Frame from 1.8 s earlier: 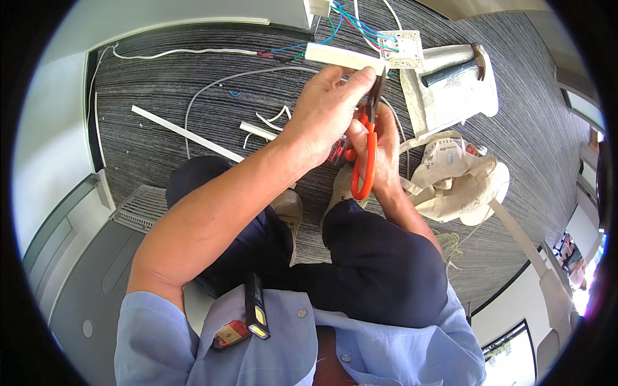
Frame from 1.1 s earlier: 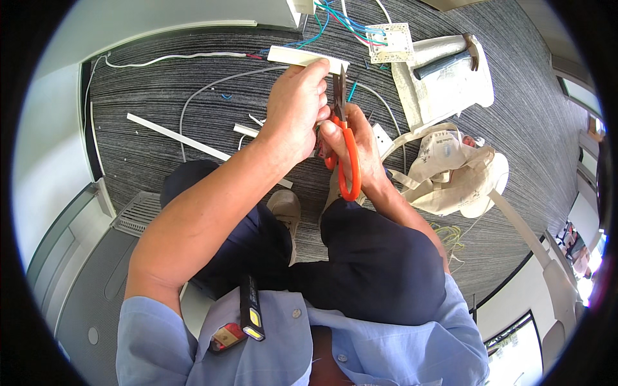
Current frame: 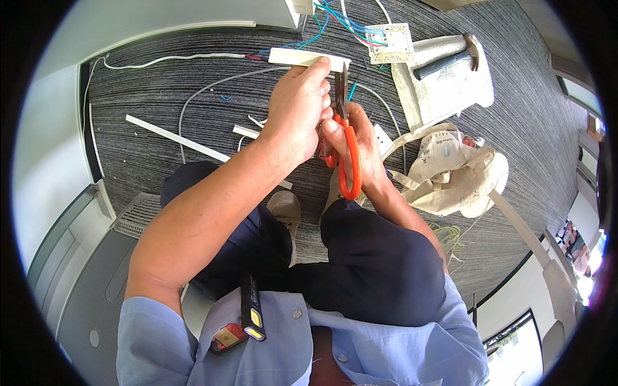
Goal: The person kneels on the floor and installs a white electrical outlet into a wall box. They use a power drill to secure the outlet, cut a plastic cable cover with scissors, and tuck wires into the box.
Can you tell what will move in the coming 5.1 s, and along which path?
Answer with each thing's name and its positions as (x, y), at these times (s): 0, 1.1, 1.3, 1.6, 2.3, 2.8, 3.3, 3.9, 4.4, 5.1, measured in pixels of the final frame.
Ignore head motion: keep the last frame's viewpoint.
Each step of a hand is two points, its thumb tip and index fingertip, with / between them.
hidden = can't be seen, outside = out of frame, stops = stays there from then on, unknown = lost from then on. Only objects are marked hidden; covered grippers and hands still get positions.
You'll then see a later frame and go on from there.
short white plastic cable cover: (309, 59) (307, 68) (307, 68) (306, 66) (304, 66) (265, 31) (279, 29) stops
orange-handled scissors: (345, 127) (341, 123) (341, 123) (341, 122) (340, 120) (332, 117) (339, 124) (316, 68) (300, 67) (303, 61)
left hand: (329, 59)/(325, 73) (325, 65)/(327, 73) (325, 65)/(327, 73) (324, 63)/(327, 72) (321, 63)/(325, 74) (273, 36)/(278, 39) (284, 34)/(288, 33) (286, 34)/(285, 36) stops
right hand: (321, 121)/(327, 116) (312, 123)/(330, 105) (313, 122)/(330, 102) (311, 123)/(332, 101) (310, 121)/(331, 101) (306, 119)/(333, 99) (316, 124)/(341, 105) (301, 50)/(302, 73) (291, 86)/(285, 59) (281, 54)/(283, 65)

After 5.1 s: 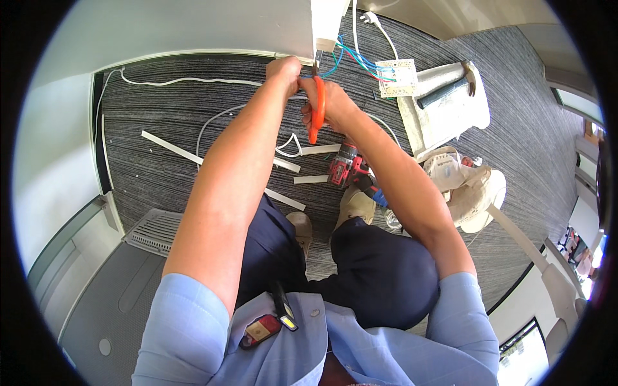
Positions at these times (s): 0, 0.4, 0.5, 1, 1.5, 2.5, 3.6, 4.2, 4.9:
orange-handled scissors: (319, 92) (318, 95) (320, 94) (318, 98) (319, 99) (308, 95) (300, 93) (309, 109) (349, 131)
left hand: (297, 64)/(297, 65) (295, 63)/(298, 63) (295, 63)/(298, 63) (294, 62)/(299, 65) (295, 61)/(299, 64) (294, 61)/(296, 63) (292, 60)/(293, 62) (288, 62)/(285, 70) (323, 63)/(321, 70)
right hand: (299, 85)/(299, 95) (297, 101)/(303, 101) (304, 112)/(309, 103) (313, 119)/(312, 100) (314, 121)/(310, 103) (299, 105)/(303, 96) (295, 104)/(311, 94) (299, 111)/(305, 113) (331, 128)/(341, 133)

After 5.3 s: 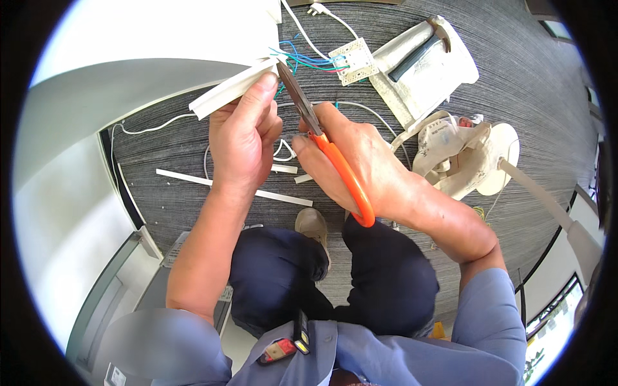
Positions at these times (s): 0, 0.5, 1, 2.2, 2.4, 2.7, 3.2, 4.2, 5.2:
short white plastic cable cover: (235, 87) (260, 256) hidden hidden hidden hidden hidden hidden hidden
orange-handled scissors: (322, 142) (403, 336) hidden hidden hidden hidden hidden hidden hidden
left hand: (266, 74)/(262, 98) (334, 236)/(363, 226) unknown
right hand: (302, 150)/(312, 134) (386, 360)/(389, 310) unknown

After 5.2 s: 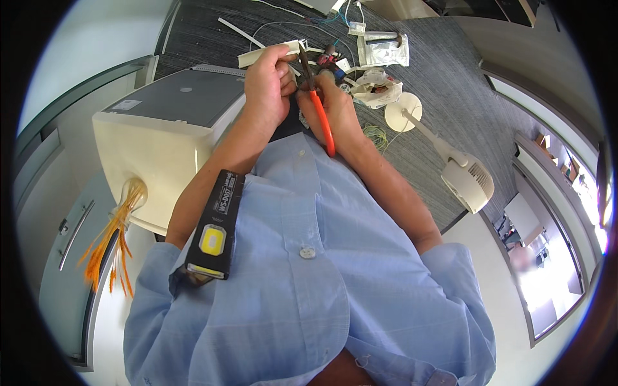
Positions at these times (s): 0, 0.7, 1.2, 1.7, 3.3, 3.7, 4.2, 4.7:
short white plastic cable cover: (270, 52) (268, 58) (260, 68) (262, 70) (276, 68) (287, 72) (307, 75) (303, 28)
orange-handled scissors: (315, 96) (310, 99) (310, 100) (306, 103) (329, 83) (337, 83) (335, 85) (375, 75)
left hand: (284, 46)/(291, 56) (279, 52)/(287, 62) (275, 61)/(283, 72) (277, 62)/(287, 73) (295, 66)/(295, 73) (304, 72)/(306, 79) (306, 74)/(308, 83) (304, 30)/(307, 31)
right hand: (302, 96)/(310, 89) (299, 98)/(306, 93) (301, 101)/(305, 94) (297, 105)/(304, 94) (316, 60)/(311, 66) (317, 70)/(319, 69) (323, 78)/(325, 80) (368, 73)/(375, 70)

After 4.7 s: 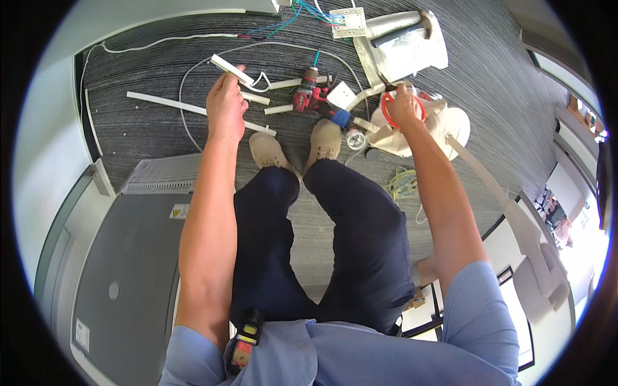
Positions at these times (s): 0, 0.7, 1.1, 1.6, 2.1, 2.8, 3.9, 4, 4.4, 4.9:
short white plastic cable cover: (232, 69) (237, 27) (266, 18) (267, 11) (267, 11) stops
orange-handled scissors: (402, 101) (386, 75) stops
red and black cordless drill: (313, 97) (313, 97) (313, 97) (311, 96) (312, 97) (315, 97) (281, 87) (273, 88) (262, 83) (260, 76)
left hand: (234, 73)/(244, 69) (236, 26)/(235, 31) (266, 17)/(263, 22) (269, 14)/(269, 16) (268, 14)/(268, 14) (271, 12)/(269, 14) stops
right hand: (389, 100)/(398, 90) (354, 97)/(362, 80) (320, 120)/(328, 95) (320, 117)/(330, 92) (324, 116)/(332, 92) (328, 117)/(334, 91) (309, 103)/(307, 73) (298, 105)/(300, 77) (281, 102)/(288, 77) (276, 95)/(285, 72)

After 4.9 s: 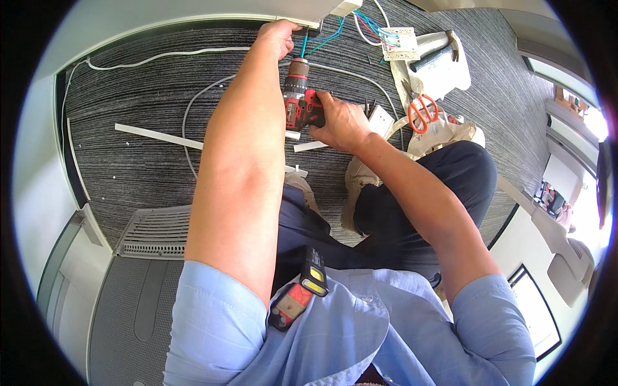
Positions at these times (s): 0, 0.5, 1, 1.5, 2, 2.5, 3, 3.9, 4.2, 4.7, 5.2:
red and black cordless drill: (301, 104) (303, 102) (302, 102) (303, 103) (302, 102) (312, 102) (317, 102) (314, 101) (312, 101) stops
left hand: (301, 23)/(293, 25) (301, 25)/(294, 26) (301, 24)/(296, 26) (301, 26)/(295, 30) (299, 26)/(296, 30) (298, 25)/(296, 29) (286, 23)/(285, 25) (285, 25)/(284, 27) (284, 21)/(283, 28) (278, 21)/(283, 25) (278, 22)/(283, 28)

